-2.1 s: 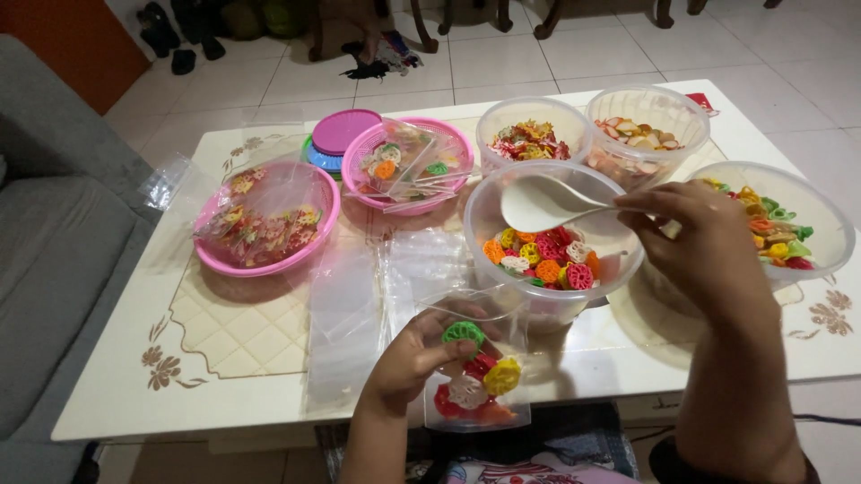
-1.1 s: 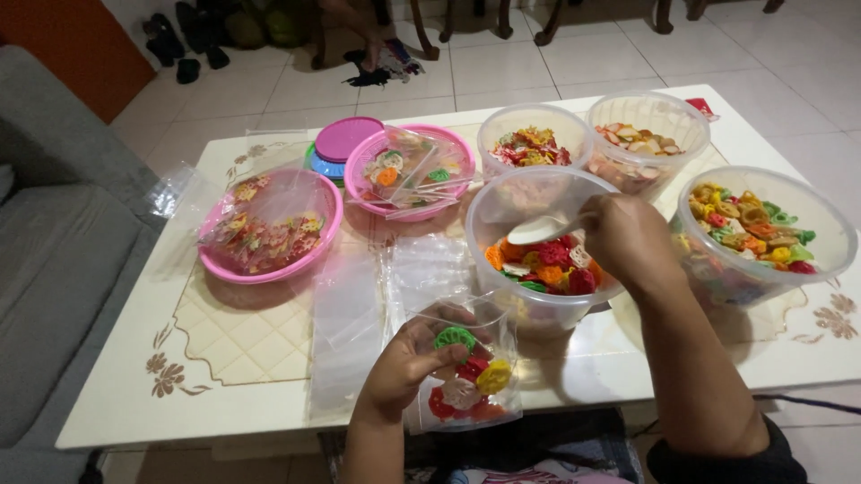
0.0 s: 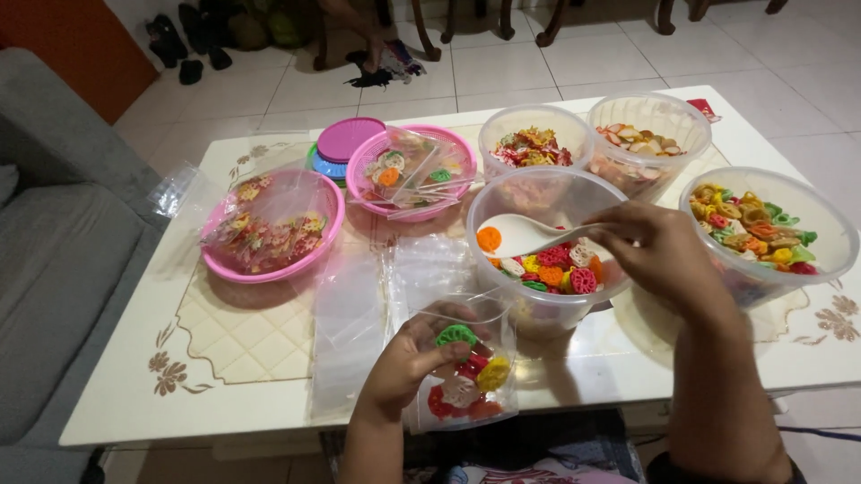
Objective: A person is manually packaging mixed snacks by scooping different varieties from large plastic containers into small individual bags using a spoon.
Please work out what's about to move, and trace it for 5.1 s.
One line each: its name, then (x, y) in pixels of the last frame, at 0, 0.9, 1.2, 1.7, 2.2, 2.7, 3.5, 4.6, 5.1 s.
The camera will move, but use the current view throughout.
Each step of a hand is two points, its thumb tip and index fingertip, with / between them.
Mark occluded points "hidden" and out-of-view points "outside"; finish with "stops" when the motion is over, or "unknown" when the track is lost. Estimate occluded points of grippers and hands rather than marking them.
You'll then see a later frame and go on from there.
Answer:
white plastic spoon: (530, 237) (561, 260) (542, 256) stops
small clear zip bag: (467, 363) (480, 354) (494, 351) (518, 357) (518, 368) (526, 368) (387, 72) (414, 124) (414, 124)
small clear zip bag: hidden hidden hidden hidden hidden hidden hidden (430, 308) (461, 310)
left hand: (470, 347)/(474, 320) (478, 324)/(487, 302) (506, 347)/(512, 316) (500, 332)/(501, 324) (512, 354)/(511, 360) (494, 360)/(507, 341) (346, 46)/(359, 41) (436, 303)/(420, 270) (418, 311)/(435, 293)
right hand: (592, 241)/(584, 225) (597, 255)/(591, 236) (542, 310)/(540, 304) (534, 324)/(534, 320) (519, 364)/(516, 351) (543, 354)/(537, 339) (583, 342)/(568, 316) (597, 322)/(582, 313) (556, 347)/(548, 329)

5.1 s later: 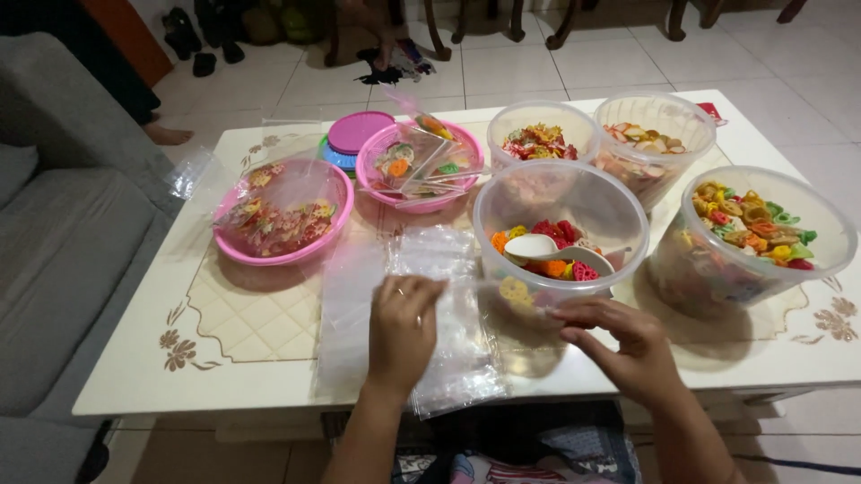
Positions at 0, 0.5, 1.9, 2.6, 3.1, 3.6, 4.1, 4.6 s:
small clear zip bag: (471, 298) (501, 329) (540, 342) (472, 315) (479, 308) (466, 306) (479, 303) (465, 303)
left hand: (429, 298)/(446, 281) (533, 353)/(469, 293) (558, 359)/(561, 360) (518, 345)/(451, 295) (516, 345)/(456, 297) (506, 347)/(443, 288) (514, 345)/(457, 284) (500, 344)/(440, 283)
right hand: (562, 335)/(555, 318) (560, 327)/(559, 329) (553, 352)/(544, 333) (858, 246)/(839, 228) (606, 126)/(594, 139) (590, 230)/(576, 239) (576, 223)/(567, 228) (581, 245)/(568, 238)

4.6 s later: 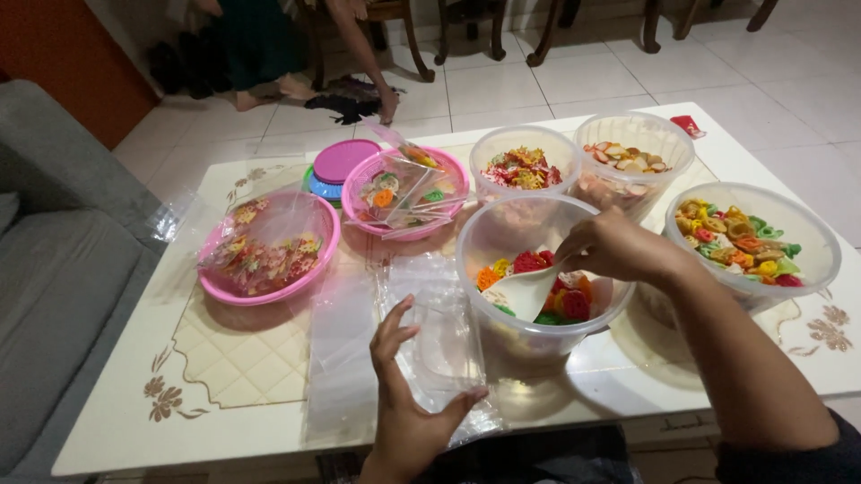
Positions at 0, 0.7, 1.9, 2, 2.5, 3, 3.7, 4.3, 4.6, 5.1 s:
white plastic spoon: (530, 289) (550, 266) (518, 256) (514, 255) (545, 238) (564, 252) (534, 252) (519, 270) (526, 245) (506, 268)
small clear zip bag: (445, 350) (467, 352) (479, 360) (475, 362) (449, 354) (447, 358) (441, 361) (444, 363) stops
left hand: (485, 390)/(417, 331) (504, 392)/(450, 325) (514, 368)/(460, 301) (513, 368)/(462, 301) (490, 369)/(435, 305) (487, 371)/(434, 308) (477, 375)/(425, 312) (479, 378)/(429, 313) (478, 378)/(429, 313) (487, 372)/(439, 311)
right hand: (566, 270)/(552, 263) (600, 261)/(590, 249) (587, 265)/(580, 247) (583, 269)/(580, 253) (588, 221)/(577, 223) (591, 232)/(594, 235) (562, 228)/(559, 230) (562, 243)/(558, 266) (575, 240)/(566, 233) (582, 270)/(566, 252)

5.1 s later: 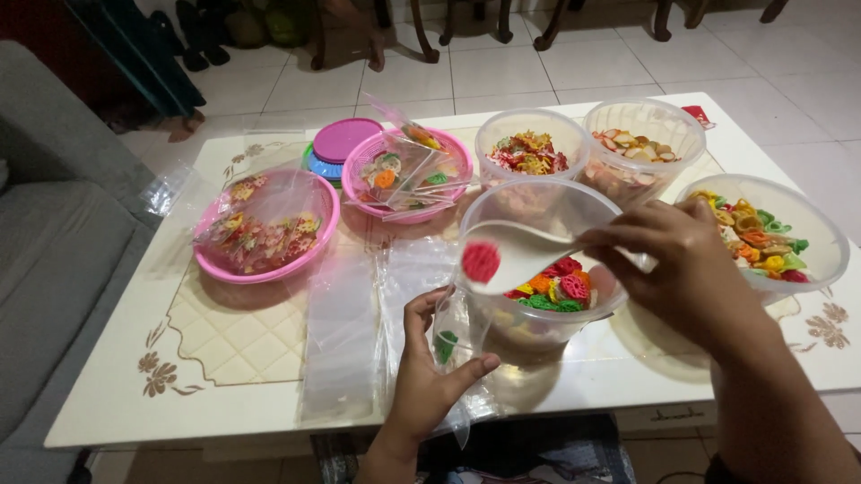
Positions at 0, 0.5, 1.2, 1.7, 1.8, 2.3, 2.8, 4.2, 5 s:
white plastic spoon: (518, 254) (537, 280) (532, 279) (512, 282) (517, 280) (533, 249) (546, 227) (516, 253) (521, 252)
right hand: (595, 258)/(580, 240) (581, 254)/(568, 267) (581, 261)/(563, 256) (555, 269)/(549, 281) (547, 261)/(533, 270) (584, 250)/(577, 235) (604, 237)/(597, 218) (561, 230)/(548, 237) (597, 259)/(590, 246)

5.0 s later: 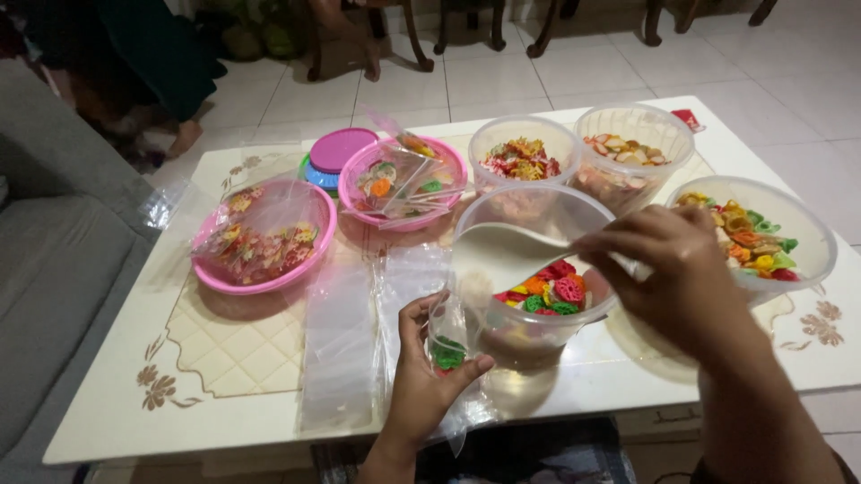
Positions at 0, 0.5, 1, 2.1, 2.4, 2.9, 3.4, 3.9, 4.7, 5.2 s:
white plastic spoon: (511, 257) (538, 288) (552, 285) (538, 275) (573, 282) (536, 285) (521, 251) (540, 261) (544, 292) (543, 289)
small clear zip bag: (452, 352) (437, 328) (478, 325) (436, 368) (437, 363) (451, 364) (468, 373) stops
left hand: (488, 359)/(440, 301) (412, 344)/(397, 257) (412, 343)/(454, 234) (436, 372)/(438, 303) (423, 362)/(433, 296) (447, 368)/(451, 302) (475, 368)/(472, 312) (464, 365)/(470, 317) stops
right hand: (587, 262)/(580, 250) (564, 272)/(563, 259) (512, 387)/(501, 351) (590, 260)/(573, 260) (606, 264)/(616, 265) (571, 263)/(569, 261) (582, 249)/(589, 239) (582, 251)/(577, 242) (563, 274)/(569, 278) (570, 266)/(578, 273)

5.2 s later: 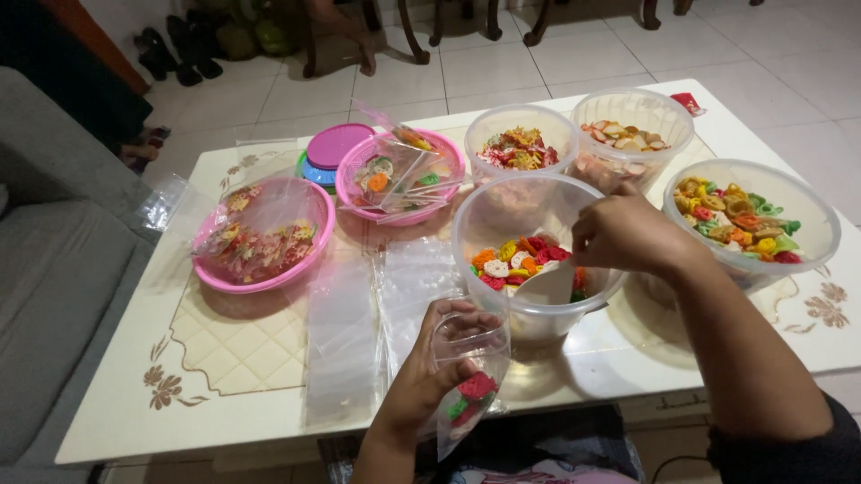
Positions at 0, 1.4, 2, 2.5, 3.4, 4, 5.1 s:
white plastic spoon: (549, 284) (543, 292) (529, 259) (528, 246) (495, 261) (539, 277) (550, 276)
small clear zip bag: (470, 376) (468, 387) (467, 386) (466, 384) (477, 392) (467, 388) (490, 342)
left hand: (474, 365)/(471, 314) (472, 376)/(472, 323) (473, 371)/(471, 321) (473, 369)/(471, 318) (475, 354)/(480, 315) (453, 353)/(471, 314) (491, 334)/(504, 308)
right hand: (576, 258)/(584, 265) (558, 273)/(568, 275) (572, 242)/(575, 233) (577, 231)/(581, 228) (555, 256)/(556, 245) (574, 264)/(577, 258) (515, 358)/(509, 317)

